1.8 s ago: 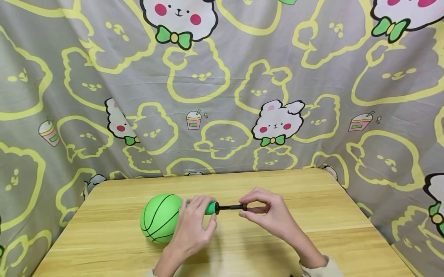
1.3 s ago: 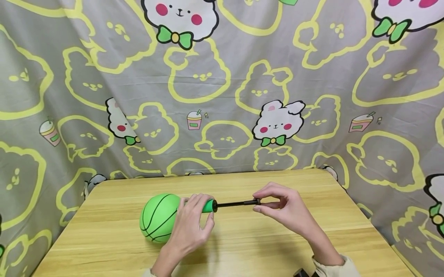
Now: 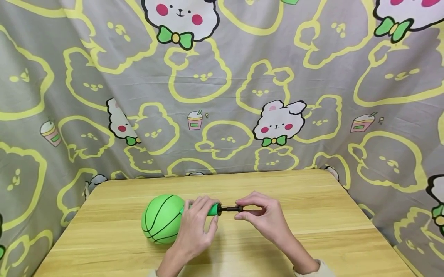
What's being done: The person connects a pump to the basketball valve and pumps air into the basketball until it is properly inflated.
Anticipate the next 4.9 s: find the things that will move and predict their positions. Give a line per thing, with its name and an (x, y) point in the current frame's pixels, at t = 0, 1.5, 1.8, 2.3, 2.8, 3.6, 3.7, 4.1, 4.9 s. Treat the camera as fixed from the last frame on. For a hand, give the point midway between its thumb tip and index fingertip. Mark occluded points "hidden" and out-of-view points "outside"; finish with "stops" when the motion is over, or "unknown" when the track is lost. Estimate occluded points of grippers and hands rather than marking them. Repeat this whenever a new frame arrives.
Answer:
right hand: (237, 211) (254, 207) (259, 206) (251, 208) (240, 211) (237, 216) (241, 215) (254, 210) (251, 207)

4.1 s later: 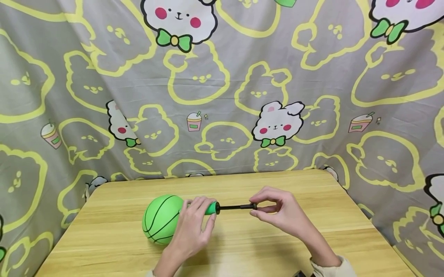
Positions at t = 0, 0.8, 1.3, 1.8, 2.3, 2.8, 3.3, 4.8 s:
green basketball: (165, 220) (164, 220) (165, 220) (168, 220) (176, 216) (178, 215) stops
green hand pump with black plunger: (210, 209) (208, 208) (209, 210) (212, 212) (217, 208) (220, 209) (221, 211) (225, 213)
left hand: (217, 210) (215, 210) (220, 213) (225, 216) (194, 205) (191, 210) (192, 210) (196, 212)
right hand: (252, 210) (249, 207) (237, 212) (230, 216) (238, 209) (234, 210) (215, 212) (203, 215)

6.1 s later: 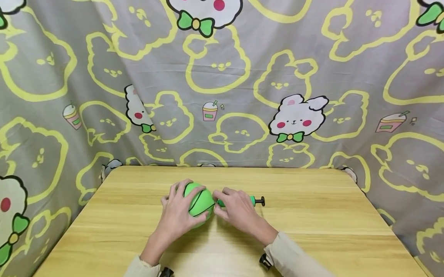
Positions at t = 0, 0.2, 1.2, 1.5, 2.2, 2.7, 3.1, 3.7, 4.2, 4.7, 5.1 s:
green hand pump with black plunger: (240, 202) (240, 202) (243, 203) (243, 202) (241, 204) (242, 205) (244, 202) (246, 202) (247, 203) (249, 205) (254, 206)
right hand: (217, 205) (217, 206) (220, 206) (220, 206) (217, 205) (218, 207) (218, 206) (222, 208) (224, 209) (225, 210) (232, 208)

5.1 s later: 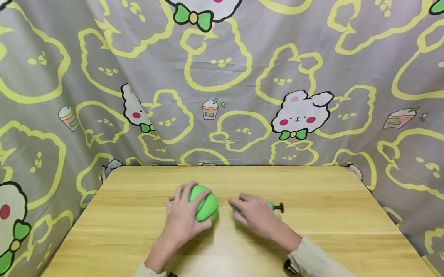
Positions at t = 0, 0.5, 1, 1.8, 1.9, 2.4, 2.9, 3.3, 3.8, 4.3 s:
green basketball: (198, 206) (199, 205) (204, 205) (211, 205) (211, 205) (212, 205) (213, 205) (213, 206) (213, 209) hidden
green hand pump with black plunger: (257, 207) (265, 215) (268, 219) (265, 221) (266, 221) (266, 221) (266, 221) (267, 221) (266, 221) hidden
right hand: (234, 210) (244, 205) (259, 198) (256, 207) (256, 208) (257, 209) stops

